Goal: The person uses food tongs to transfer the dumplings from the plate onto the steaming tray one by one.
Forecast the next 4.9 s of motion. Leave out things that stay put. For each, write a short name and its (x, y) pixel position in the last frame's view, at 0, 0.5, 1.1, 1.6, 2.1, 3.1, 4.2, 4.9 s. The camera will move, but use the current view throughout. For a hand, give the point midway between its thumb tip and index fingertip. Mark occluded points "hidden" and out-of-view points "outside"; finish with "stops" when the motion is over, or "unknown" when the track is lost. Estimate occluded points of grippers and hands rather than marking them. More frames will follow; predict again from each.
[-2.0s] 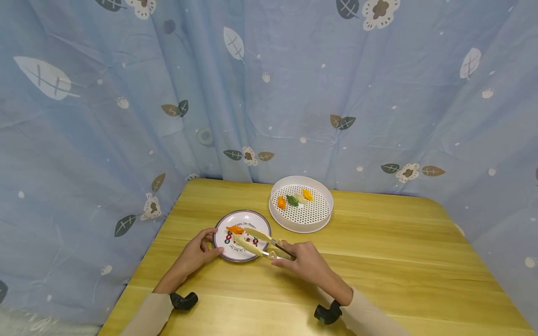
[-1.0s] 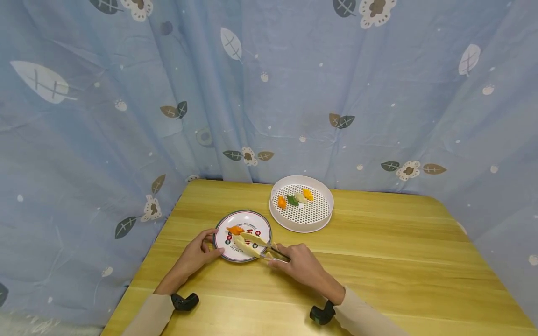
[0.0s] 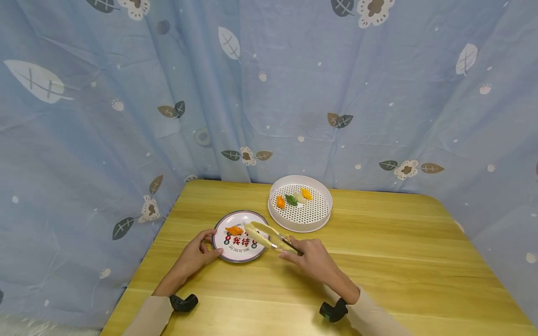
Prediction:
cream and metal food tongs: (272, 238) (285, 228) (307, 221) (313, 219) (311, 216) (307, 212) (275, 232) (259, 240)
white dumpling: (250, 228) (266, 217) (288, 209) (296, 209) (295, 208) (290, 211) stops
right hand: (281, 246) (296, 238) (315, 234) (322, 231) (319, 226) (315, 225) (283, 241) (268, 245)

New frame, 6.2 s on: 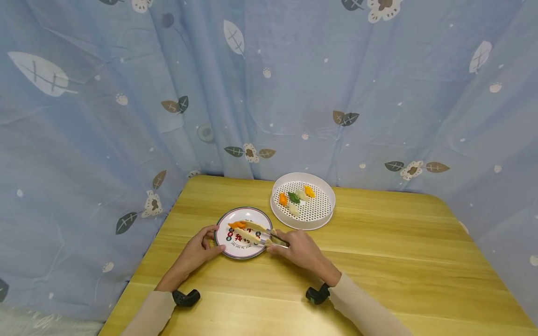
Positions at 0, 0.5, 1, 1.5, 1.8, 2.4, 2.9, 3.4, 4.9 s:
cream and metal food tongs: (260, 236) (270, 232) (286, 224) (311, 216) (320, 216) (323, 213) (322, 212) (323, 209) (286, 238)
orange dumpling: (238, 225) (247, 220) (264, 211) (290, 203) (299, 203) (304, 203) (304, 205) stops
right hand: (268, 242) (278, 243) (294, 232) (320, 227) (329, 226) (333, 219) (331, 221) (333, 221) (296, 244)

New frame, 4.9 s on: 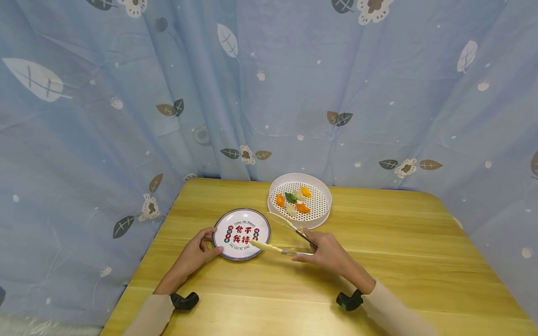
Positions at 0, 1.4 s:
right hand: (293, 243) (287, 253)

